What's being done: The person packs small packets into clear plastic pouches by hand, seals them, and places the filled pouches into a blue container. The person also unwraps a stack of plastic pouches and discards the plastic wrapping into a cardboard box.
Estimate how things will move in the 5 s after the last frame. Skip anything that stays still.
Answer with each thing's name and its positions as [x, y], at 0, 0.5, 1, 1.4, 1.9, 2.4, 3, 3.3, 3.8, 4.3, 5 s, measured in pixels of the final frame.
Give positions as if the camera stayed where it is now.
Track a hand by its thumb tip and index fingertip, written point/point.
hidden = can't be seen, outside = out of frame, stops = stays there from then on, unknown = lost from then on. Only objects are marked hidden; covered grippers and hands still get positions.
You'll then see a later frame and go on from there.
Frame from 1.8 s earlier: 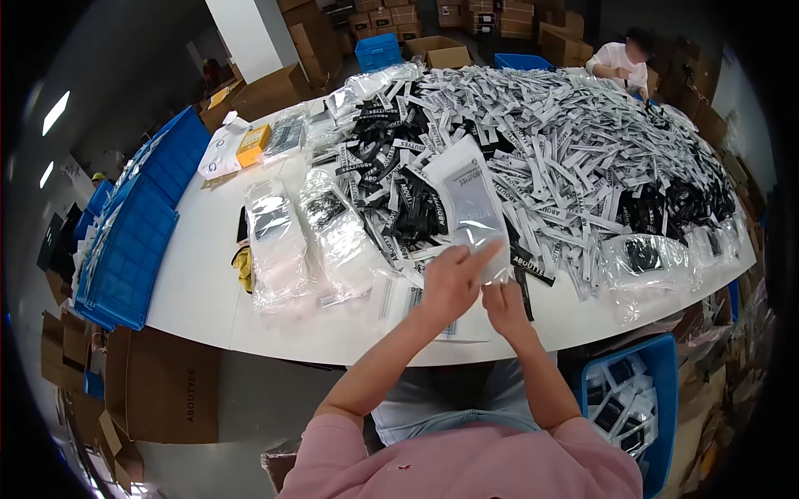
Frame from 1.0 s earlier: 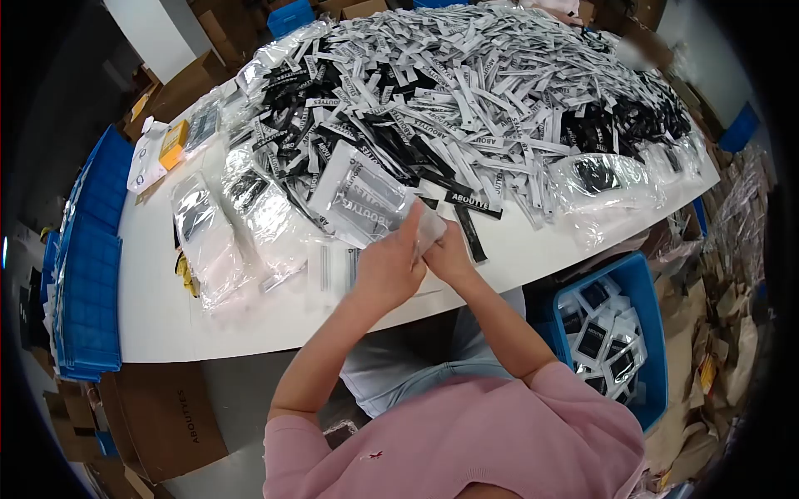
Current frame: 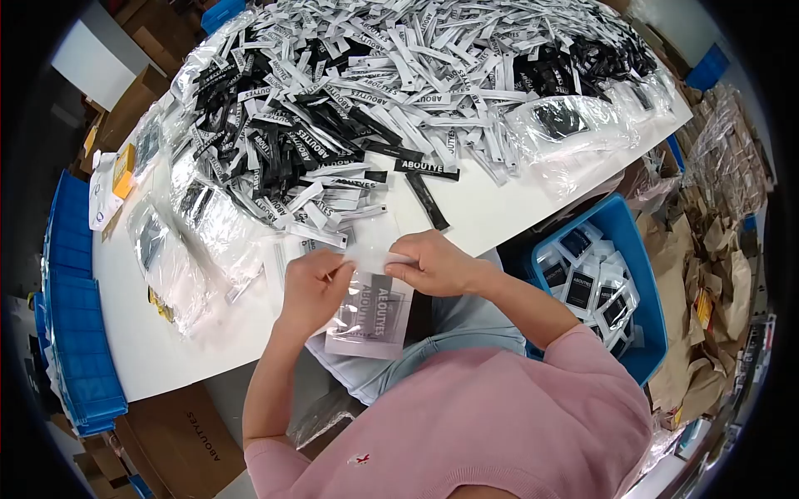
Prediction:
clear plastic pouch: [372, 303] [568, 277] hidden hidden hidden hidden hidden hidden hidden hidden hidden
clear plastic pouch: [300, 249] [300, 249] [332, 256] [343, 236] [349, 236] [358, 225] [368, 195] [369, 192] [330, 160] [321, 207] [340, 266]
small black and white packets: [427, 201] [427, 201] [400, 184] [408, 197] [419, 216] [401, 225] [376, 243] [383, 227] hidden hidden hidden
left hand: [350, 266]/[346, 272] [352, 300]/[342, 297] [376, 274]/[372, 246] [342, 258]/[337, 263] [350, 254]/[349, 245] [396, 252]/[386, 233] [375, 234]/[376, 220] [352, 226]/[358, 189] [355, 220]/[361, 175] [384, 242]/[380, 183] [348, 234]/[345, 230]
right hand: [389, 273]/[394, 265] [581, 238]/[584, 236] [410, 196]/[417, 191] [404, 125]/[405, 119] [405, 217]/[413, 222] [393, 240]/[403, 232] [385, 246]/[382, 229] [385, 230]/[391, 214] [360, 220]/[355, 226] [372, 218]/[370, 217] [380, 224]/[375, 231]

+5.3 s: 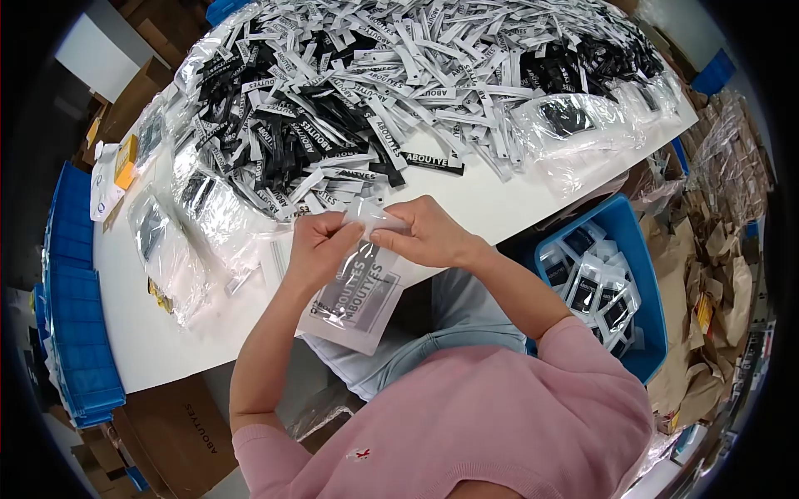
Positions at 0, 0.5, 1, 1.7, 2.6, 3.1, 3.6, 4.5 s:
clear plastic pouch: [357, 281] [408, 294] hidden hidden hidden hidden hidden hidden
clear plastic pouch: [306, 258] [306, 258] [306, 258] [350, 230] [338, 234] [366, 229] [381, 219] [401, 180]
small black and white packets: [432, 162] [432, 162] [427, 159] [421, 191] [422, 192] [410, 213] [412, 212] [393, 217]
left hand: [359, 227]/[353, 244] [383, 269]/[374, 270] [376, 261]/[365, 225] [339, 264]/[337, 243] [346, 253]/[350, 238] [399, 266]/[391, 236] [394, 254]/[376, 219] [401, 232]/[408, 224]
right hand: [380, 237]/[388, 233] [426, 268]/[424, 261] [447, 172]/[446, 166] [376, 131]/[389, 125] [406, 194]/[417, 196] [399, 231]/[411, 231] [400, 228]/[406, 226] [399, 231]/[407, 213]

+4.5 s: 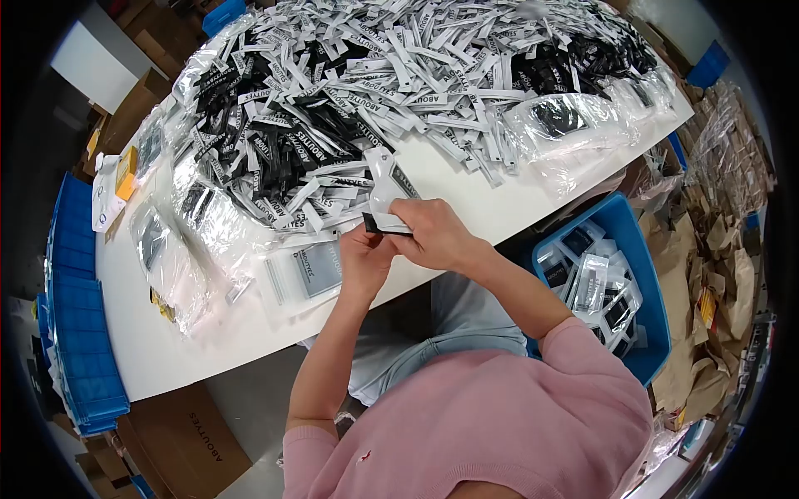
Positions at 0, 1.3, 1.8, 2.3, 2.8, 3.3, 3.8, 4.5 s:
clear plastic pouch: [388, 187] [304, 173] [331, 245] [345, 291] [366, 300] hidden hidden hidden
clear plastic pouch: [318, 268] [318, 268] [318, 268] [318, 268] [318, 268] [318, 268] [318, 268] [322, 238]
small black and white packets: [387, 223] [361, 228] hidden hidden hidden hidden hidden hidden
small black and white packets: hidden hidden hidden hidden hidden hidden [379, 115] [423, 146]
left hand: [394, 238]/[401, 230] [348, 226]/[337, 175] [330, 240]/[344, 195] [355, 239]/[350, 247] [359, 267]/[362, 264] [352, 290]/[345, 258] [362, 295]/[349, 262] [317, 259]/[319, 255]
right hand: [392, 237]/[400, 219] [357, 231]/[355, 229] [365, 237]/[353, 235] [367, 243]/[370, 242] [385, 272]/[388, 267] [544, 200]/[549, 193] [375, 130]/[376, 124] [403, 149]/[411, 149]

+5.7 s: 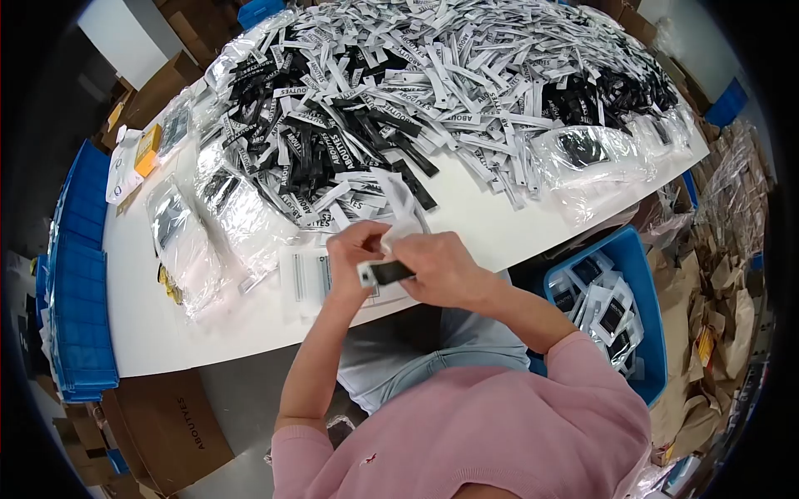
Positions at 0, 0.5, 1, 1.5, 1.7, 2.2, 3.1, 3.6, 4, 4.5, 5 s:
clear plastic pouch: [399, 212] [346, 169] [367, 204] [351, 199] [351, 219] [376, 271] [426, 312] hidden hidden hidden hidden
clear plastic pouch: [320, 277] [320, 277] [320, 277] [320, 277] [320, 277] [320, 277] [320, 277] [320, 277] [382, 248] [375, 241] [379, 238]
small black and white packets: [385, 272] [398, 222] hidden hidden hidden hidden hidden hidden hidden hidden hidden
small black and white packets: [418, 158] [418, 158] [418, 158] [418, 158] [418, 158] [418, 158] [418, 158] [418, 158] [418, 158] [401, 137] [430, 181]
left hand: [387, 247]/[386, 230] [347, 212]/[364, 177] [380, 241]/[384, 195] [375, 249]/[372, 193] [392, 258]/[394, 204] [346, 243]/[354, 222] [404, 288]/[393, 287] [402, 298]/[404, 259] [364, 284]/[366, 276] [370, 277]/[367, 271] [389, 263]/[400, 237]
right hand: [399, 275]/[397, 258] [385, 230]/[395, 205] [390, 221]/[385, 210] [386, 243]/[386, 241] [394, 230]/[396, 227] [398, 248]/[390, 246] [429, 290]/[429, 285] [484, 190]/[483, 180] [454, 151]/[456, 148] [403, 144]/[413, 145] [429, 196]/[441, 210]

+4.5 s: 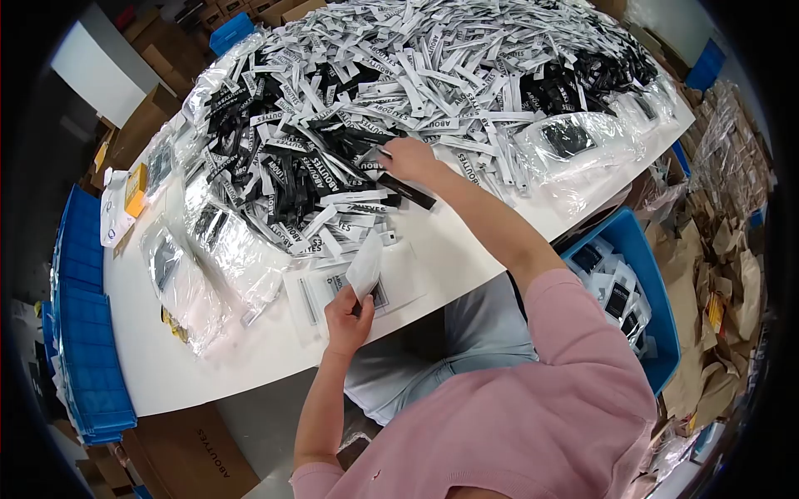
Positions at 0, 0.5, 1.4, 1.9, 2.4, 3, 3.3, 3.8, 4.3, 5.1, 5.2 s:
clear plastic pouch: [365, 266] [361, 283] [391, 263] [376, 252] [366, 234] [339, 215] [360, 206] [328, 224] [366, 281] [356, 248] [359, 267]
small black and white packets: [381, 152] [412, 199] [382, 287] [385, 271] [392, 251] [379, 246] hidden hidden hidden hidden hidden
left hand: [367, 298]/[364, 292] [383, 285]/[390, 259] [371, 278]/[378, 269] [387, 277]/[388, 270] [360, 256]/[354, 224] [356, 248]/[337, 203] [375, 253]/[372, 211] [368, 256]/[357, 208] [345, 252]/[361, 193] [346, 212]/[341, 203] [304, 223]/[290, 215]
right hand: [384, 158]/[395, 158] [414, 213]/[428, 225] [392, 291]/[378, 271] [395, 277]/[394, 260] [395, 252]/[395, 238] [391, 258]/[385, 235] [396, 248]/[385, 237] [386, 256]/[373, 258] [387, 258]/[381, 254] [400, 259]/[395, 247] [413, 272]/[406, 254]

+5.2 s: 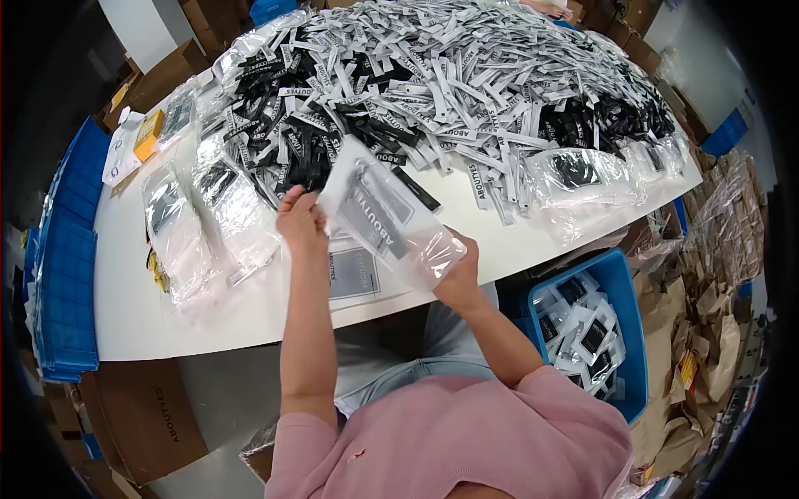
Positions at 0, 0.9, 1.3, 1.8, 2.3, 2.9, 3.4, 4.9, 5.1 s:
clear plastic pouch: [387, 215] [404, 310] [478, 313] [588, 277] stops
clear plastic pouch: [350, 272] [350, 272] [350, 272] [350, 272] [366, 255] [368, 238] [382, 224] [438, 197] [453, 222]
small black and white packets: [417, 190] [417, 190] [417, 190] [417, 190] [409, 180] [455, 183] [440, 209] [409, 230] [396, 246]
left hand: [314, 195]/[301, 185] [373, 276]/[368, 278] [386, 288]/[368, 292] [393, 314]/[396, 275] [370, 295]/[372, 278] [363, 277]/[363, 260] [384, 262]/[395, 241] [396, 243]/[401, 230] [383, 228]/[387, 208]
right hand: [413, 257]/[410, 239] [419, 286]/[428, 286] [498, 289]/[497, 287] [475, 178]/[481, 178] [413, 185]/[417, 177] [441, 186]/[451, 192] [424, 219]/[431, 231] [407, 238]/[407, 232] [393, 260]/[395, 246]

